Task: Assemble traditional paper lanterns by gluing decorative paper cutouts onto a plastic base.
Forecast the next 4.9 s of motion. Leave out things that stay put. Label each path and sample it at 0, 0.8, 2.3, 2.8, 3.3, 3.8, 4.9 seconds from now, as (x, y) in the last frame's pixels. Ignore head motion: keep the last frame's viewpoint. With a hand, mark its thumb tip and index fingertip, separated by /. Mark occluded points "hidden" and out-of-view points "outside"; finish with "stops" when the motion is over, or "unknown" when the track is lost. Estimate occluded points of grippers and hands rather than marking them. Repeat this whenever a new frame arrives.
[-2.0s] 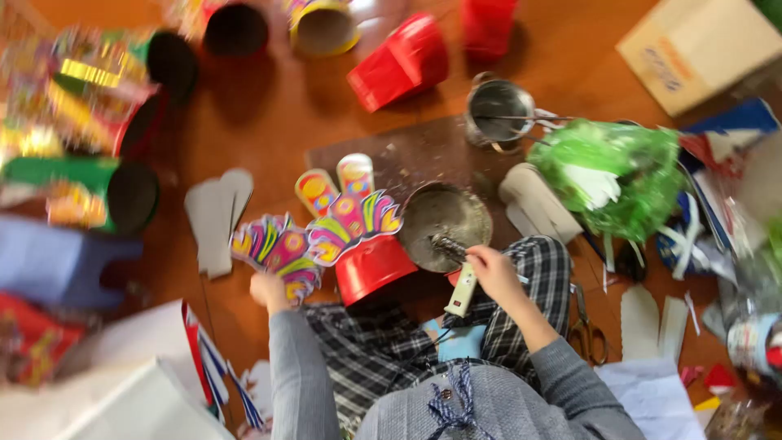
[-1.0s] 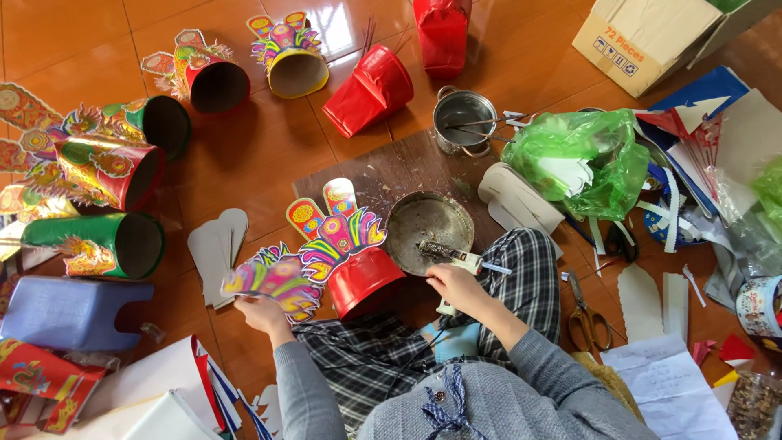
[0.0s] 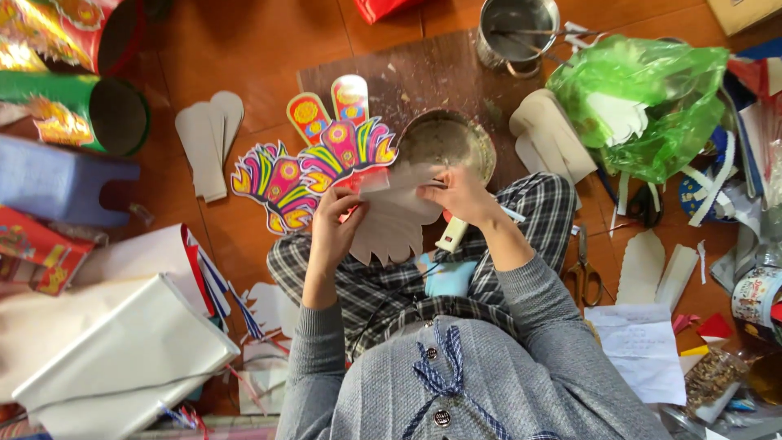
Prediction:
cream hot glue gun: (457, 226) (457, 226) (457, 226) (457, 226) (457, 226) (468, 201) (380, 234)
colorful crown-shaped paper cutout: (393, 214) (366, 202) (405, 195) (391, 230) (345, 178) (329, 201) (325, 205)
left hand: (369, 205)/(368, 200) (356, 210)/(343, 189) (234, 218)/(203, 238) (396, 248)/(397, 216) (325, 215)/(316, 198) (314, 232)/(309, 217) (306, 248)/(308, 232)
right hand: (405, 191)/(422, 200) (423, 285)/(401, 259) (428, 210)/(426, 200) (407, 215)/(402, 222) (459, 242)/(462, 245) (446, 212)/(440, 220) (393, 255)/(395, 247)

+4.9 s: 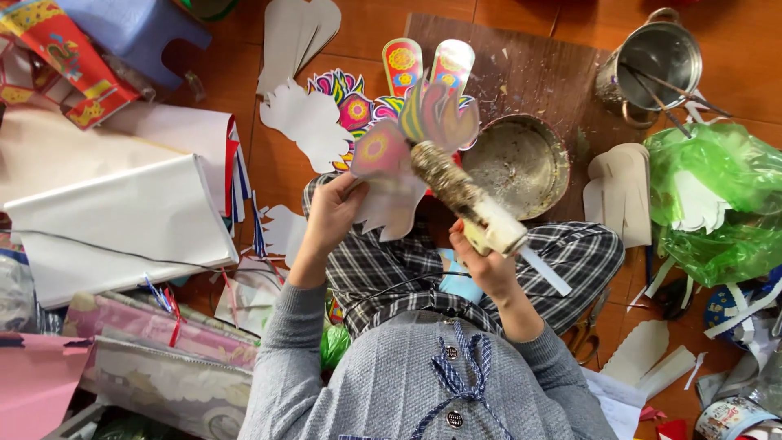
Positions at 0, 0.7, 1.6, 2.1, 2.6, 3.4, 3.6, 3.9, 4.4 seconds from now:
cream hot glue gun: (474, 210) (482, 220) (526, 214) stops
red paper hat with colorful decorations: (425, 110) (425, 110) (425, 110) (425, 110) (425, 110) (437, 133) (438, 125) (433, 129) (428, 90)
colorful crown-shaped paper cutout: (406, 153) (378, 104) (426, 115) (430, 130) (444, 128) (437, 140) (440, 132) (435, 137) (430, 106)
left hand: (369, 186)/(377, 171) (358, 150)/(363, 135) (397, 157)/(401, 148) (379, 146)/(381, 128) (386, 134)/(381, 137) (396, 155)/(385, 142) (404, 186)/(408, 151) (395, 184)/(389, 148) (396, 151)/(385, 119)
right hand: (451, 231)/(455, 225) (453, 244)/(457, 241) (478, 206)/(477, 194) (487, 143)/(496, 141) (495, 142)/(500, 143) (475, 164)/(487, 146) (448, 175)/(463, 145) (466, 191)/(469, 150) (446, 158)/(446, 171)

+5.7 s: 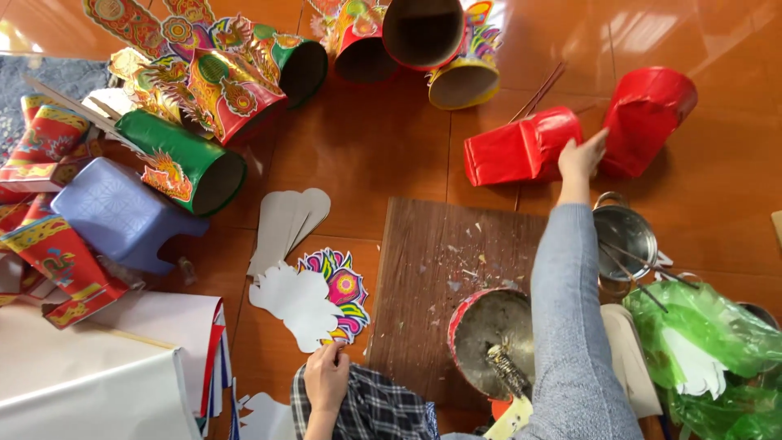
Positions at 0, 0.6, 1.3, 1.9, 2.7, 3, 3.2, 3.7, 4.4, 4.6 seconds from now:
glossy red hat base: (523, 148) (422, 238) (419, 347) stops
red patterned paper wing with gray back: hidden hidden hidden hidden (642, 366) (642, 366) (643, 378) outside outside (397, 402)
red patterned paper wing with gray back: hidden hidden hidden hidden hidden hidden hidden outside outside (388, 424)
left hand: (341, 355)/(342, 345) (362, 345)/(352, 354) (304, 323)/(290, 314) (222, 418)/(217, 422) (344, 378)/(352, 375) (337, 382)/(343, 381) (339, 385)/(343, 380) (472, 435)/(473, 408) (438, 439)/(430, 420) (381, 403)/(372, 384)
right hand: (574, 140)/(609, 128) (439, 304)/(447, 281) (435, 428)/(429, 428) (543, 430)/outside (601, 367)/(642, 348) (596, 362)/(625, 350) (620, 367)/(627, 369) outside/(513, 423) (499, 430)/(506, 432) outside

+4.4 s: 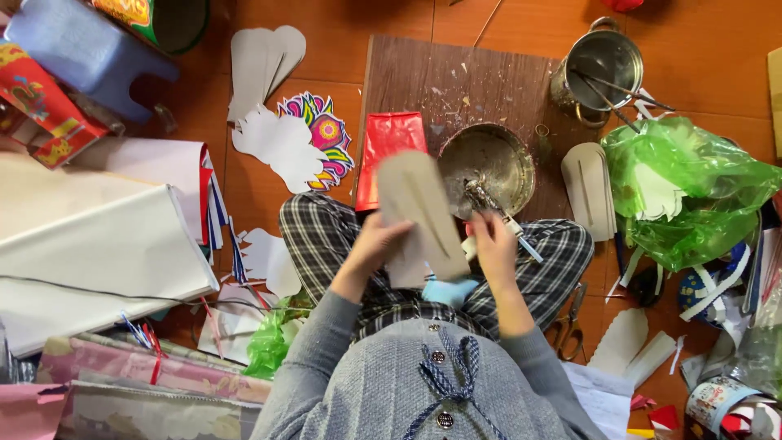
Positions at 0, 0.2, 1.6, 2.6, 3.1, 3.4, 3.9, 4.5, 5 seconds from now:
cream hot glue gun: (491, 215) (491, 215) (448, 220) (430, 241) (493, 220) (471, 234) stops
red patterned paper wing with gray back: (423, 214) (372, 184) (319, 157) (305, 142) (318, 139) (367, 135) (404, 96) (422, 106) (417, 117)
red patterned paper wing with gray back: (406, 244) (367, 221) (314, 190) (301, 181) (315, 171) (354, 153) (369, 97) (373, 114) (376, 117)
left hand: (412, 227)/(405, 217) (360, 201)/(352, 189) (329, 181)/(323, 169) (308, 170)/(297, 158) (325, 165)/(312, 152) (374, 164)/(369, 155) (377, 123)/(367, 92) (372, 127)/(373, 130) (375, 129)/(374, 130)
right hand: (467, 217)/(473, 222) (472, 251)/(468, 269) (427, 243)/(426, 243) (408, 269)/(410, 270) (487, 216)/(476, 226) (419, 218)/(419, 197) (407, 105)/(403, 94) (422, 99)/(422, 98) (415, 119)/(416, 112)

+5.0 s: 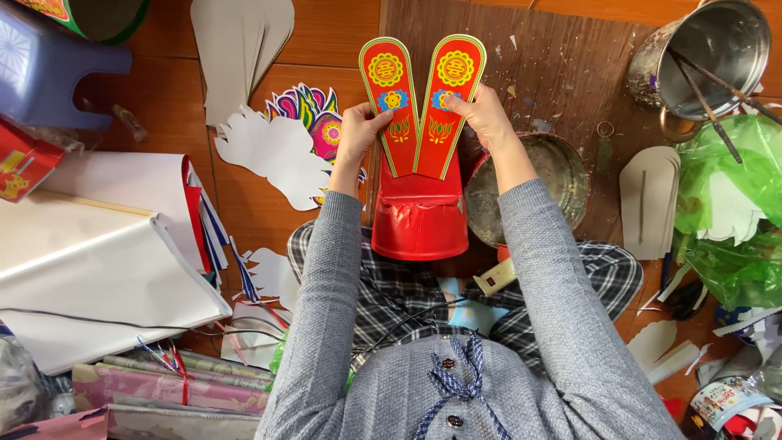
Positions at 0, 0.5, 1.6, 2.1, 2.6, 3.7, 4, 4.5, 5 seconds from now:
cream hot glue gun: (499, 274) (499, 274) (499, 274) (499, 274) (499, 274) (525, 229) (539, 262) (500, 319) (508, 304)
colorful crown-shaped paper cutout: (272, 155) (272, 155) (272, 155) (272, 155) (272, 155) (241, 136) (216, 104) (389, 264) (429, 292)
red patterned paper wing with gray back: (448, 105) (448, 110) (450, 118) (454, 137) (449, 133) stops
red patterned paper wing with gray back: (392, 105) (394, 107) (394, 117) (399, 136) (383, 119) stops
left hand: (390, 115)/(388, 111) (390, 117)/(388, 113) (401, 172)/(411, 162) (386, 201)/(404, 187) (360, 188)/(369, 176) (169, 136)/(179, 133) (141, 157)/(137, 147) (299, 272)/(301, 273) (343, 287)/(345, 283)
right hand: (444, 101)/(445, 88) (441, 106)/(444, 90) (423, 167)/(416, 151) (434, 188)/(416, 182) (457, 198)/(440, 193) (514, 226)/(493, 227) (516, 266)/(511, 239) (457, 344)/(454, 332) (465, 336)/(466, 327)

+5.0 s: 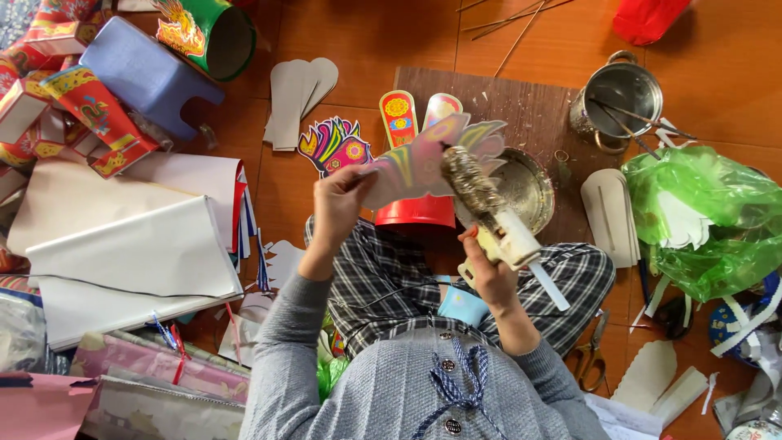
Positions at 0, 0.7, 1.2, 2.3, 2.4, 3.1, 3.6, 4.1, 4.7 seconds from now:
cream hot glue gun: (496, 220) (475, 215) (524, 222) (517, 220) stops
colorful crown-shaped paper cutout: (434, 161) (443, 158) (428, 182) (405, 122) (416, 112) (433, 131) (430, 141) (433, 138) (440, 147)
left hand: (379, 173)/(380, 172) (386, 183)/(392, 182) (373, 193)/(378, 191) (390, 139)/(358, 118) (381, 144)/(366, 132) (387, 143)/(383, 147) (387, 157)/(383, 160) (390, 151)/(383, 131) (392, 186)/(421, 173)
right hand: (464, 240)/(465, 237) (448, 242)/(452, 233) (501, 229)/(496, 228) (439, 110)/(444, 109) (456, 97)/(462, 93) (467, 149)/(471, 152) (463, 160)/(467, 162) (468, 144)/(475, 132) (459, 168)/(452, 167)

